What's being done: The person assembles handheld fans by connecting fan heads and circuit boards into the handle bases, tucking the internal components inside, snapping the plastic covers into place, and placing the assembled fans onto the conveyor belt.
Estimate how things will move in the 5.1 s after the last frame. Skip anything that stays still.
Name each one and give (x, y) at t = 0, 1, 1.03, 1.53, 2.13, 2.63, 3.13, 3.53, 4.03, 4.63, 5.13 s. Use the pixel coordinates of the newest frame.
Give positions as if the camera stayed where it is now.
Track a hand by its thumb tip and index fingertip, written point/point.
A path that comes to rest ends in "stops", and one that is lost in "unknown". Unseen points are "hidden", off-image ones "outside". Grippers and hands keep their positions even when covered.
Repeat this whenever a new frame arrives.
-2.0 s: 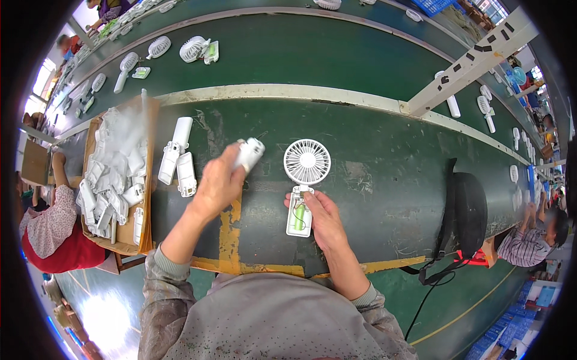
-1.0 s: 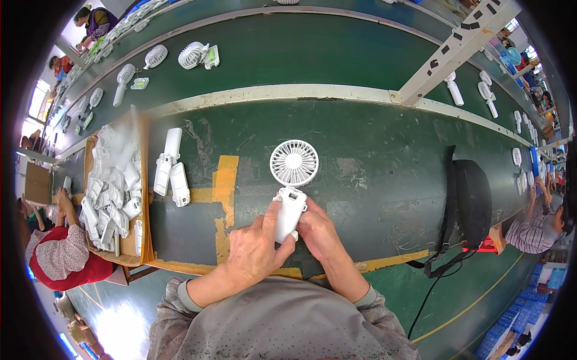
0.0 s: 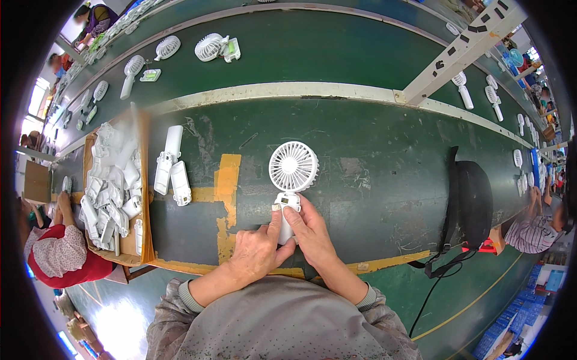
white handheld fan: (292, 182) (312, 182) (311, 180) (300, 51) (422, 68) stops
white plastic handle cover: (286, 216) (291, 217) (290, 215) (284, 53) (377, 56) stops
round white fan head: (209, 47) (209, 47) (209, 47) (209, 47) (262, 32) (346, 90) (260, 199) (253, 224) (241, 213) (249, 196) (243, 171)
handle base with green battery: (232, 49) (232, 49) (232, 49) (232, 49) (232, 49) (316, 126) (296, 195) (324, 190) (329, 203) (317, 220) (303, 236)
left hand: (290, 243)/(274, 208) (293, 229)/(288, 222) (293, 227)/(289, 221) (295, 85)/(290, 63) (255, 50)/(244, 30) (280, 124)/(278, 73) (250, 213)/(242, 168) (242, 219)/(229, 192) (232, 193)/(226, 168) (242, 201)/(232, 164) (230, 171)/(222, 142)
right hand: (287, 210)/(284, 194) (301, 205)/(296, 189) (301, 202)/(296, 187) (278, 195)/(272, 187) (279, 194)/(274, 186) (333, 170)/(337, 155) (293, 198)/(298, 175) (318, 184)/(325, 176) (331, 189)/(342, 176) (312, 224)/(313, 204) (289, 225)/(289, 216)

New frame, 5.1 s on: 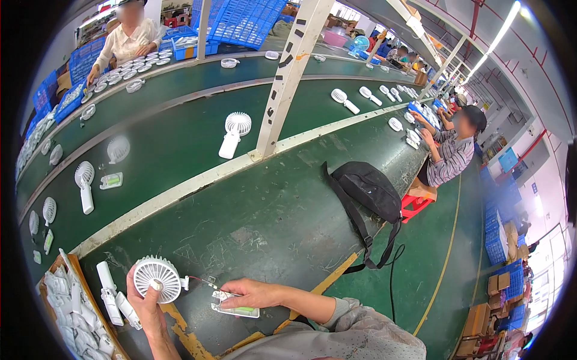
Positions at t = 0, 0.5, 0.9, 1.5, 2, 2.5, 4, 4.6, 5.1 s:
round white fan head: (157, 279) (157, 292) (187, 292) (187, 273) (187, 263) (195, 264) (195, 258) stops
handle base with green battery: (236, 306) (238, 295) (233, 308) (229, 303) (245, 292) (240, 300) (221, 293) stops
left hand: (155, 284)/(139, 263) (155, 298)/(137, 273) (187, 294)/(167, 267) (186, 272)/(174, 250) (194, 259)/(182, 241) (197, 264)/(188, 245) (203, 293)/(202, 288) stops
right hand: (223, 304)/(221, 298) (223, 276)/(216, 287) (211, 299)/(210, 304) (212, 296)/(208, 300) (221, 287)/(217, 287) (219, 285)/(218, 291) (212, 278)/(211, 284) stops

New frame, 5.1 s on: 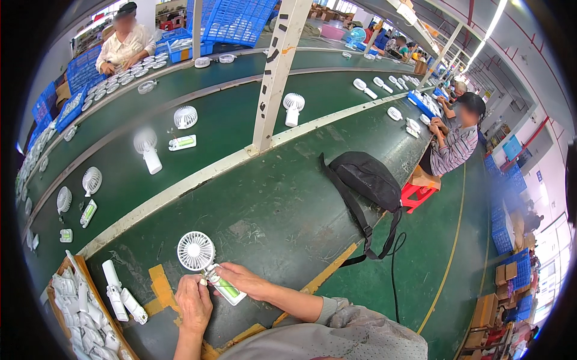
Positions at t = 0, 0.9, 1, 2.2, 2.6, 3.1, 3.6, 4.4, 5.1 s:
left hand: (200, 285)/(200, 282) (207, 287)/(207, 285) (207, 287)/(206, 285) (205, 284)/(206, 282) (206, 283)/(207, 281) (208, 284)/(207, 280) (214, 289)/(213, 273) (215, 284)/(217, 268) (222, 292)/(219, 287)

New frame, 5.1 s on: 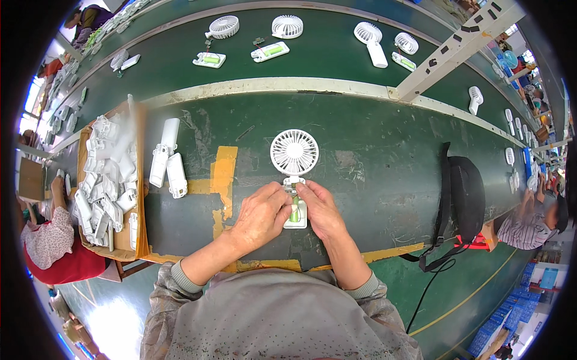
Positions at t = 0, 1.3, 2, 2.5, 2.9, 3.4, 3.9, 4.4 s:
round white fan head: (295, 152) (290, 152) (302, 150) (309, 147) (315, 144) (308, 148) (305, 149) (309, 153)
handle base with green battery: (295, 209) (283, 207) (294, 204) (303, 204) (307, 194) (302, 199) (290, 205) (287, 207)
white plastic handle cover: (177, 175) (176, 182) (236, 187) (292, 198) (295, 195) (295, 200) (289, 203) (289, 205)
left hand: (287, 211)/(288, 204) (177, 179)/(182, 168) (232, 207)/(221, 181) (285, 219)/(267, 185) (286, 221)/(270, 188) (289, 228)/(272, 193) (289, 217)/(281, 215) (293, 219)/(283, 213)
right hand: (299, 184)/(289, 184) (300, 183)/(289, 182) (298, 185)/(288, 182) (300, 198)/(288, 180) (295, 206)/(285, 181) (287, 201)/(283, 182) (295, 198)/(286, 183) (299, 199)/(293, 181)

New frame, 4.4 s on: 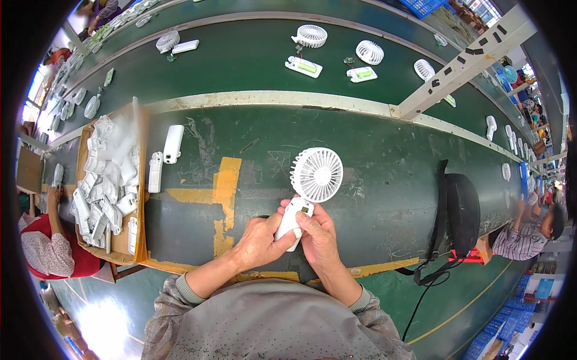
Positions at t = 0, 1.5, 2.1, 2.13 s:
round white fan head: (317, 175) (292, 29) stops
handle base with green battery: (294, 225) (270, 55) stops
white plastic handle cover: (294, 222) (269, 55) stops
round white fan head: (311, 36) (311, 36) (307, 156) (298, 165)
handle base with green battery: (305, 67) (336, 69) (315, 237) (310, 249)
left hand: (294, 233)/(284, 227) (313, 75)/(324, 69) (279, 226)/(293, 213) (279, 240)/(293, 226)
right hand: (301, 214)/(295, 196) (278, 184)/(273, 178) (293, 188)/(267, 201) (285, 195)/(263, 209)

